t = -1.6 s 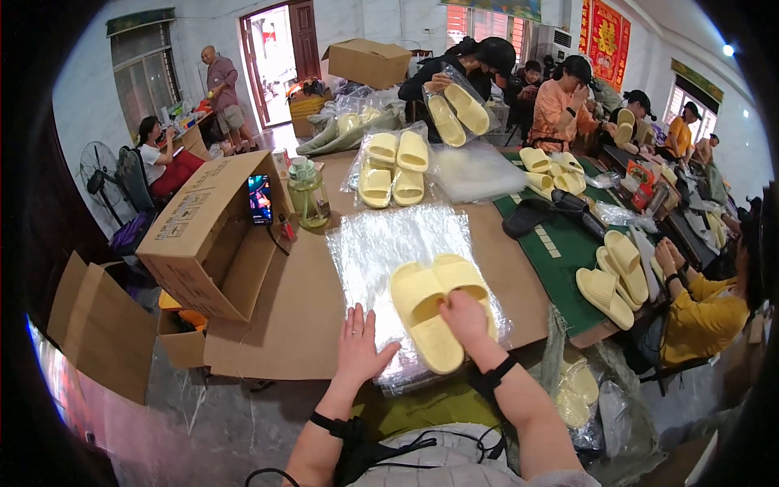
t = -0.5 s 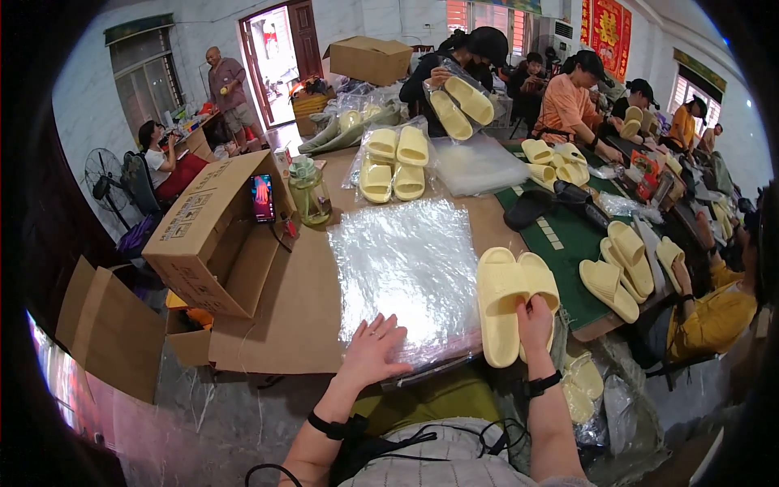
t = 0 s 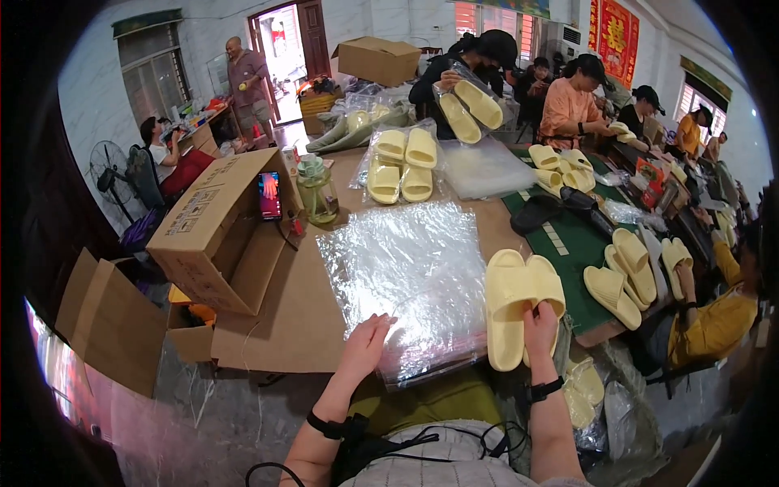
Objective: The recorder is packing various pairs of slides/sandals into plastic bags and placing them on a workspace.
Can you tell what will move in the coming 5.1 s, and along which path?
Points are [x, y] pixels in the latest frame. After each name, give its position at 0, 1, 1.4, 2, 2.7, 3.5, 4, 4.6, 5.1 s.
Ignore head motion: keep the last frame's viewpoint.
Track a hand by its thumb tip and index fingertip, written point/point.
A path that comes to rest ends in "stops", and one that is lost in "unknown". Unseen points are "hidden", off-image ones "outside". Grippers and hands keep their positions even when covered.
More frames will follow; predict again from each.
pair of pale yellow slides: [523, 306] [522, 307] [524, 307] [521, 332] [467, 360] [453, 376] [504, 371] [484, 385] [476, 364]
clear plastic bag: [403, 287] [409, 283] [411, 284] [416, 280] [411, 270] [417, 272] stops
left hand: [386, 325]/[393, 322] [403, 332]/[402, 321] [401, 324]/[396, 320] [410, 310]/[405, 313] [417, 309]/[415, 311] [404, 300]/[413, 295] [430, 324]/[425, 309] [418, 328]/[420, 318] [433, 332]/[437, 322]
right hand: [527, 307]/[535, 314] [526, 307]/[534, 313] [527, 305]/[535, 313] [538, 331]/[543, 321] [487, 362]/[491, 354] [470, 396]/[475, 382] [514, 379]/[522, 373] [503, 394]/[502, 378] [475, 359]/[484, 352]

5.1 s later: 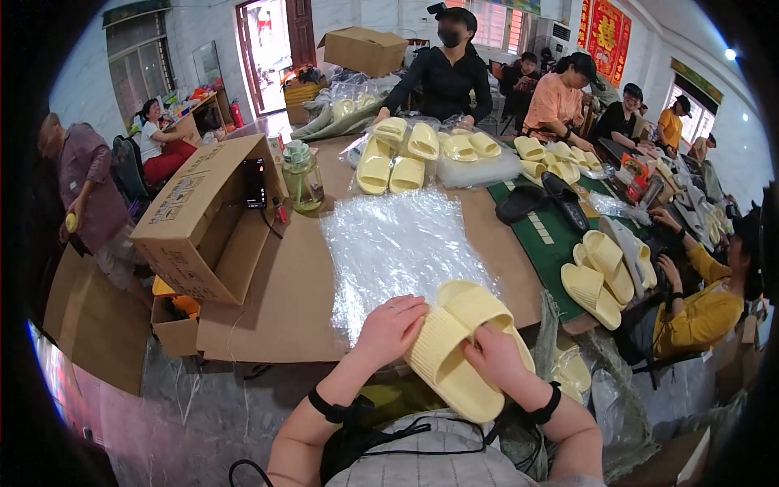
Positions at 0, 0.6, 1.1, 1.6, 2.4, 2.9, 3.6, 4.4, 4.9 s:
pair of pale yellow slides: [469, 348] [403, 260] [403, 271] stops
left hand: [421, 319]/[426, 309] [411, 320]/[423, 309] [351, 340]/[352, 310] [361, 353]/[364, 346] [346, 309]/[339, 297] [391, 326]/[386, 297] stops
right hand: [464, 346]/[473, 339] [399, 254]/[410, 256] [474, 333]/[473, 326] [490, 329]/[481, 320] [480, 294]/[488, 304] [427, 322]/[438, 286] [499, 305]/[515, 282] [557, 419]/[539, 424] [587, 432]/[573, 439]

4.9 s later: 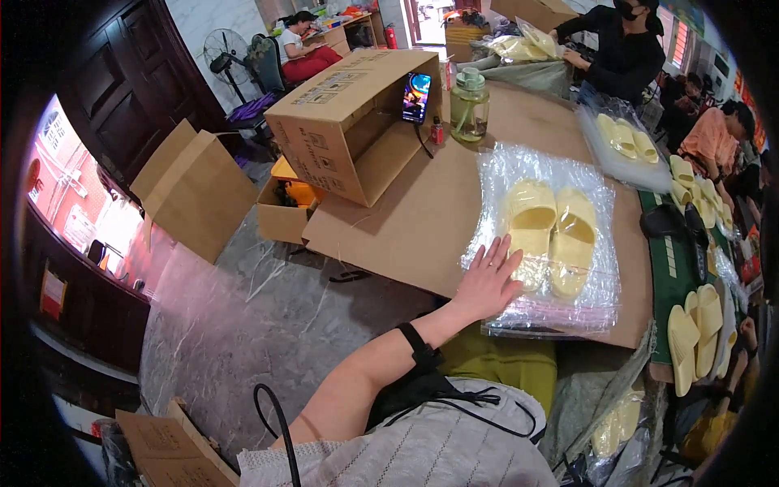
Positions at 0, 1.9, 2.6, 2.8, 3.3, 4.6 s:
left hand: [517, 284]/[518, 251] [514, 286]/[516, 255] [515, 287]/[517, 254] [504, 287]/[505, 255] [508, 288]/[512, 257] [517, 302]/[511, 251]
right hand: [616, 483]/[603, 483] outside unknown

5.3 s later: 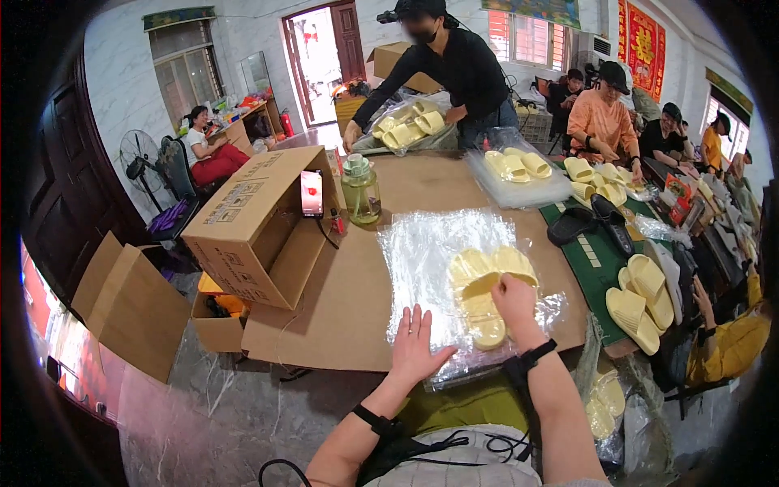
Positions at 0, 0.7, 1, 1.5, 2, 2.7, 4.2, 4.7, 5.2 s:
pair of pale yellow slides: [493, 292] [634, 354] [624, 411] [644, 399] [645, 407] stops
clear plastic bag: [495, 292] [634, 353] [624, 411] [644, 399] [645, 407] stops
pair of pale yellow slides: [641, 306] [641, 306] [641, 306] [641, 306] [641, 306] [587, 303] [575, 296] [467, 322] [559, 330]
left hand: [452, 348]/[424, 312] [441, 348]/[418, 311] [442, 348]/[420, 312] [432, 350]/[409, 314] [437, 351]/[413, 315] [452, 347]/[423, 312] [456, 344]/[446, 312] [450, 348]/[432, 317] [455, 354]/[433, 316]
right hand: [494, 286]/[502, 289] [652, 379]/[658, 381] [631, 428]/[638, 430] [646, 404]/[647, 408] [638, 381]/[644, 382] [582, 294]/[595, 289] [579, 289]/[583, 291] [470, 317]/[480, 318] [559, 330]/[567, 333]

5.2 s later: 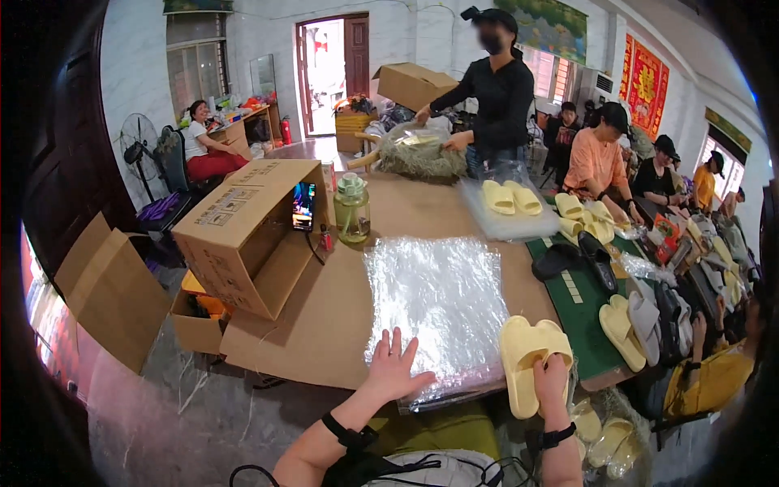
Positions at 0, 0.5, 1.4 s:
pair of pale yellow slides: [536, 360] [543, 370] [479, 396]
left hand: [431, 377]/[412, 339] [426, 377]/[429, 353] [433, 353]/[439, 335]
right hand: [537, 360]/[544, 364] [545, 372]/[548, 373] [481, 398]/[494, 396]

